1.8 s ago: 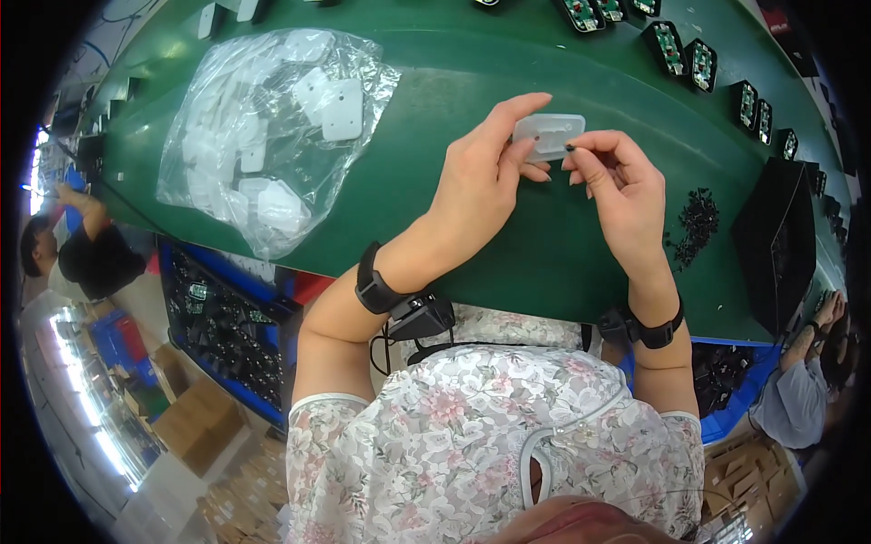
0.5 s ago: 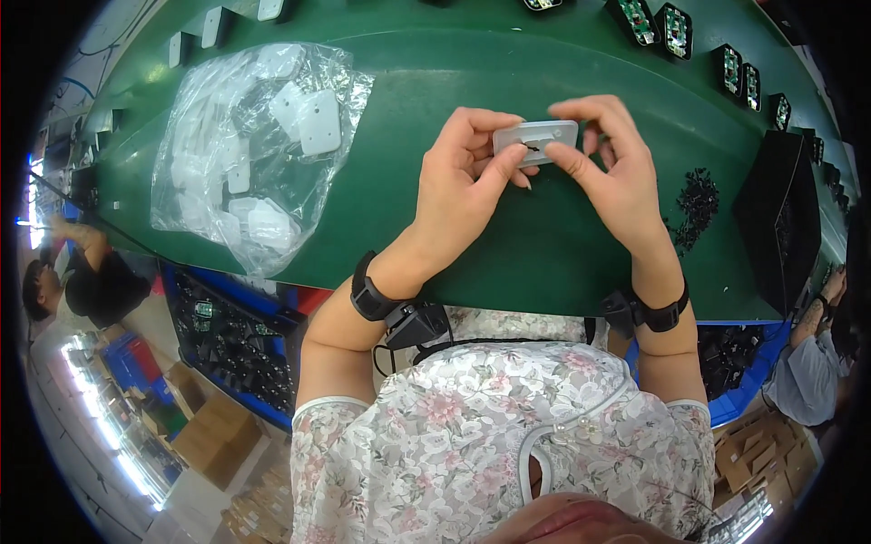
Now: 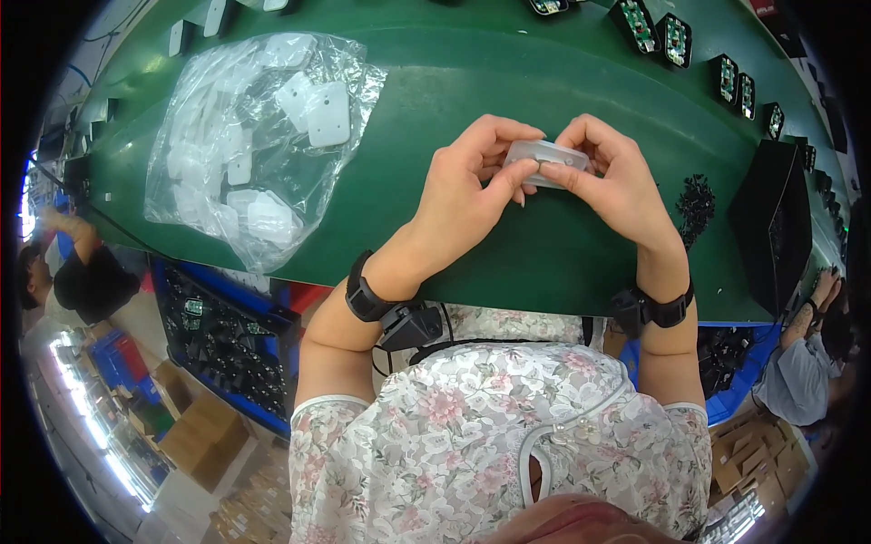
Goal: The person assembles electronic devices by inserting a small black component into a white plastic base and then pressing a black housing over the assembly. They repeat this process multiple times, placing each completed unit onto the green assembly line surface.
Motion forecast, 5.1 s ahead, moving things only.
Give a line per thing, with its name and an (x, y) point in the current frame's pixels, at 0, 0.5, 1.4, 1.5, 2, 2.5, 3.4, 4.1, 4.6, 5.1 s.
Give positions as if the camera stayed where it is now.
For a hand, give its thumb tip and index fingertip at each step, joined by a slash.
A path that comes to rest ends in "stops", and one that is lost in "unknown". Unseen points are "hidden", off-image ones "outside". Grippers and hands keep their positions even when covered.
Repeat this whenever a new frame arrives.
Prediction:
white plastic base: (547, 163) (476, 124) (513, 135) (502, 138) hidden hidden (515, 85) outside outside outside
small black pin: (539, 165) (481, 120) (520, 131) hidden hidden hidden hidden hidden hidden hidden
black housing with circuit board: (548, 5) outside (583, 109) (541, 119) (511, 135) (516, 134) (511, 65) outside outside outside
black parts bin: (772, 227) (772, 227) (772, 227) (772, 227) (772, 227) (772, 227) (772, 227) (772, 228) (780, 247) (790, 260)
left hand: (527, 159)/(530, 133) (455, 95)/(459, 94) (482, 146)/(500, 98) (469, 143)/(489, 93) (455, 153)/(493, 113) (476, 162)/(492, 116) (472, 81)/(467, 66) outside outside/(314, 10) (446, 13)/outside
right hand: (543, 168)/(558, 155) outside (596, 135)/(594, 93) (567, 139)/(559, 95) (538, 153)/(516, 112) (541, 150)/(509, 114) (487, 88)/(489, 53) (744, 257)/(770, 251) (780, 208)/(789, 219) (603, 19)/outside

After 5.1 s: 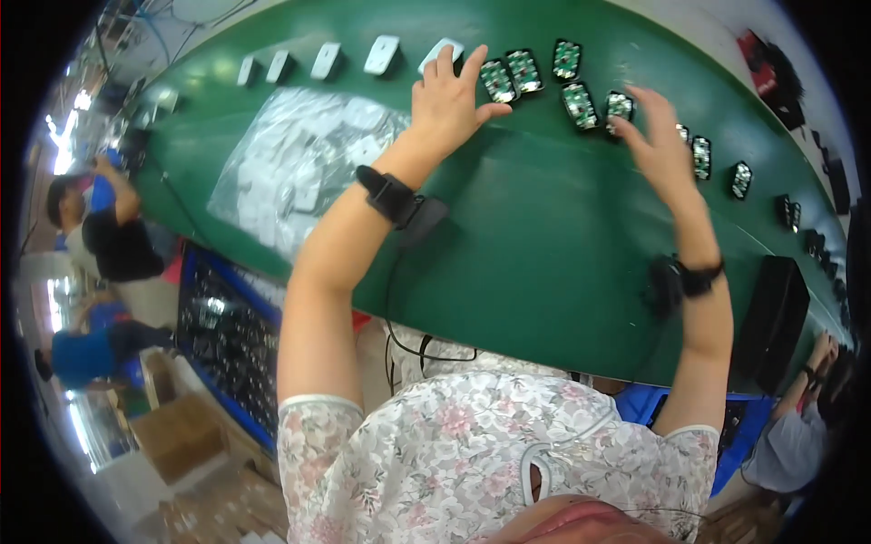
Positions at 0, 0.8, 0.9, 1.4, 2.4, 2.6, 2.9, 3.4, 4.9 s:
black housing with circuit board: (498, 82) (478, 71) (489, 79) (574, 120) (733, 255) stops
black housing with circuit board: (524, 71) (495, 87) (499, 77) (731, 239) (742, 259) stops
black housing with circuit board: (566, 60) (566, 60) (566, 60) (566, 60) (566, 60) (566, 60) (566, 60) (505, 48) (573, 93)
black housing with circuit board: (580, 106) (602, 108) (614, 107) (726, 281) hidden hidden hidden hidden hidden
black housing with circuit board: (619, 113) (645, 120) hidden hidden hidden hidden hidden hidden hidden
black housing with circuit board: (682, 136) (682, 136) (682, 136) (682, 136) (708, 223) (720, 236) stops
black housing with circuit board: (701, 156) (701, 156) (701, 156) (701, 156) (760, 228) (761, 272) hidden hidden hidden
black housing with circuit board: (740, 180) (740, 180) (740, 180) (740, 180) (740, 180) (740, 180) (740, 180) (742, 160) hidden
left hand: (501, 109)/(480, 49) (520, 96)/(520, 62) (534, 101)/(537, 65) (714, 277)/(738, 255) (688, 238)/(717, 193) (695, 269)/(730, 222) (684, 177)/(691, 134) (507, 62)/(481, 24) (388, 195)/(377, 184)
right hand: (618, 124)/(632, 90) (599, 124)/(602, 87) (610, 129)/(622, 92) (717, 292)/(747, 273) (744, 230)/(755, 224) (753, 267)/(765, 263) (751, 249)/(771, 238) (723, 157)/(730, 141) (691, 263)/(693, 261)

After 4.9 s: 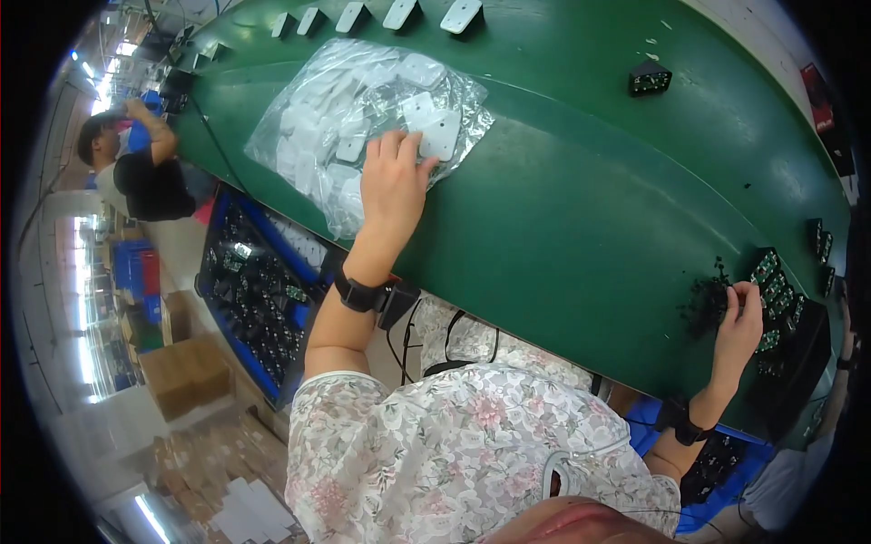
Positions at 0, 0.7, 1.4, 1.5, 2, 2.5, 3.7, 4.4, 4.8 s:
white plastic base: (438, 135) (433, 107) (649, 193) (649, 201) (646, 202) (646, 207) (648, 214) (648, 231) (606, 163)
small black pin: (747, 185) (747, 185) (670, 207) (666, 209) (642, 219) (636, 224) (630, 223) (632, 231) (593, 157)
left hand: (437, 157)/(426, 144) (416, 130)/(412, 102) (620, 191)/(634, 175) (621, 199)/(634, 187) (622, 218)/(638, 209) (620, 225)/(633, 217) (622, 228)/(625, 204) (627, 227)/(629, 212) (585, 145)/(587, 147)
right hand: (734, 288)/(737, 287) (754, 205)/(757, 187) (678, 208)/(673, 193) (668, 215)/(664, 196) (648, 227)/(648, 220) (643, 231)/(641, 229) (636, 232)/(642, 236) (637, 239)/(649, 232) (643, 111)/(649, 98)

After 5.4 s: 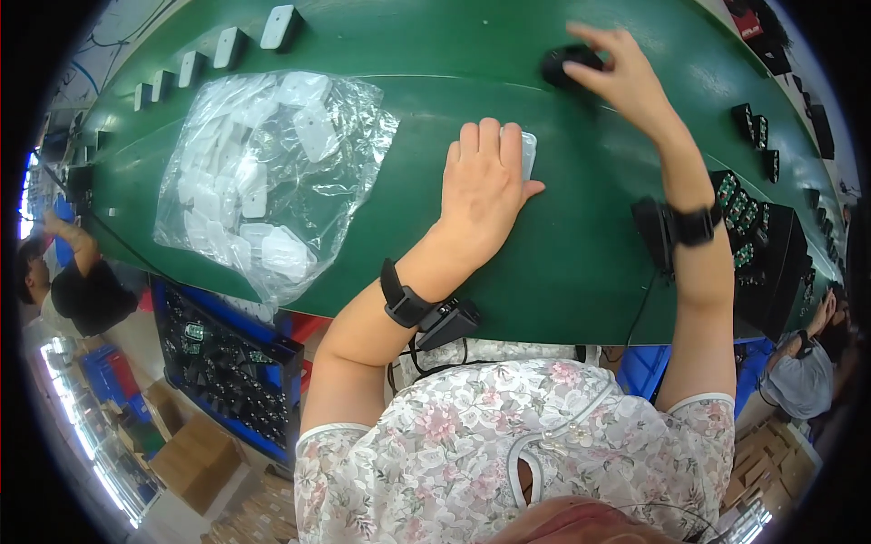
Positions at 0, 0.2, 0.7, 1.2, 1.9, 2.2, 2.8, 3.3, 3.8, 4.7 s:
white plastic base: (525, 155) (560, 177) hidden hidden (517, 22) (504, 26) (516, 22) (516, 22) (516, 22) hidden
white plastic base: hidden hidden hidden hidden hidden hidden (245, 194) (402, 154) (572, 175) (572, 185)
small black pin: (545, 161) (559, 173) hidden hidden hidden hidden hidden hidden hidden hidden
small black pin: hidden hidden hidden hidden hidden hidden (654, 172) (591, 191) (575, 176) (569, 191)
black housing with circuit board: (572, 65) (614, 107) (558, 180) (557, 178) hidden hidden (525, 28) hidden hidden hidden
left hand: (524, 174)/(511, 135) (536, 190)/(551, 150) (498, 173)/(544, 152) (492, 189)/(541, 165) (506, 11)/(498, 15) (489, 16)/(472, 29) (269, 198)/(258, 192) (392, 183)/(391, 151) (562, 189)/(562, 180) (560, 195)/(560, 189)
right hand: (574, 61)/(577, 35) (616, 116)/(620, 84) (571, 191)/(565, 157) (568, 197)/(558, 163) (679, 182)/(681, 170) (652, 195)/(659, 190) (659, 179)/(657, 171) (601, 186)/(600, 182) (589, 183)/(592, 182) (589, 188)/(606, 170)

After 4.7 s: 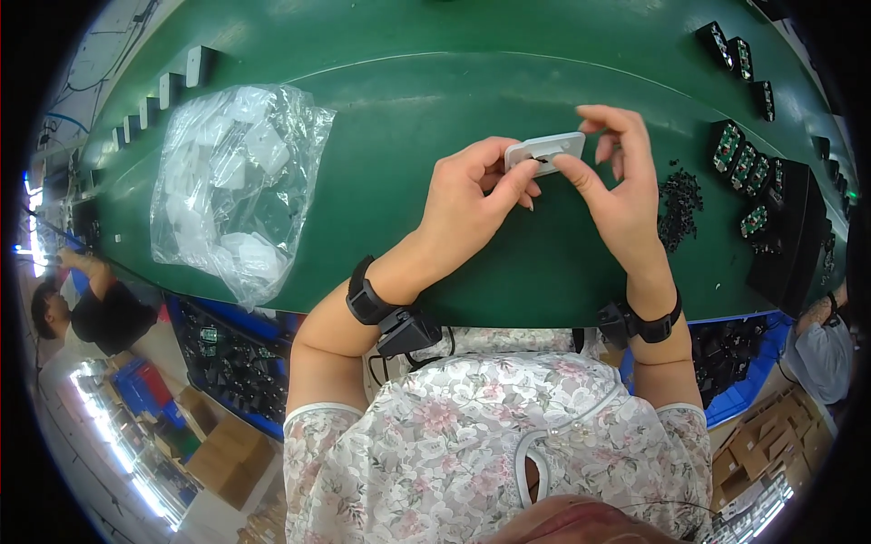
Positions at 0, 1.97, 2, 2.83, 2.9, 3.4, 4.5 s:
white plastic base: (544, 152) hidden hidden hidden hidden hidden (515, 9)
black housing with circuit board: (716, 45) (536, 163) (535, 162) (545, 159) (545, 161) (537, 163) hidden
left hand: (531, 166)/(532, 159) (476, 155)/(528, 129) (476, 156)/(528, 130) (468, 170)/(515, 136) (470, 172)/(515, 138) (474, 164)/(527, 133) outside/(505, 10)
right hand: (564, 154)/(582, 131) (569, 176)/(559, 133) (569, 177)/(558, 134) (557, 179)/(536, 137) (558, 177)/(538, 136) (567, 171)/(548, 129) (654, 160)/(661, 154)

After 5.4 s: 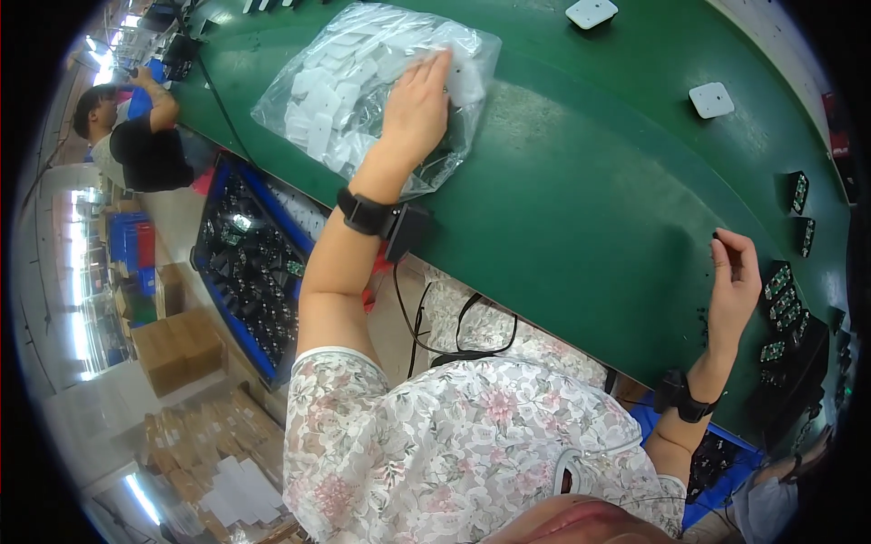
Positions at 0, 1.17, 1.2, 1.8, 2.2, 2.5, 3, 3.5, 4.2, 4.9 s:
white plastic base: (435, 68) (684, 213) (685, 215) (672, 224) (669, 222) (665, 222) (666, 238) (647, 202) (666, 210) hidden
small black pin: (716, 235) (672, 229) (672, 230) (664, 229) (659, 229) (658, 227) (658, 235) (651, 195) (672, 210) hidden
black housing with circuit board: (797, 192) (797, 192) (797, 192) (797, 192) (797, 192) (797, 192) (797, 192) (794, 171) (721, 230) (680, 216)
left hand: (446, 95)/(450, 56) (665, 227)/(674, 220) (664, 228)/(674, 221) (652, 223)/(657, 210) (656, 232)/(658, 213) (653, 226)/(657, 210) (655, 231)/(665, 209) (653, 182)/(661, 166) (637, 220)/(679, 175) (619, 191)/(670, 193)
right hand: (719, 241)/(717, 231) (685, 226)/(676, 231) (683, 227)/(674, 232) (672, 239)/(680, 240) (668, 235)/(676, 236) (664, 235)/(674, 237) (664, 243)/(677, 242) (787, 154)/(808, 165) (715, 254)/(730, 226) (677, 244)/(688, 209)

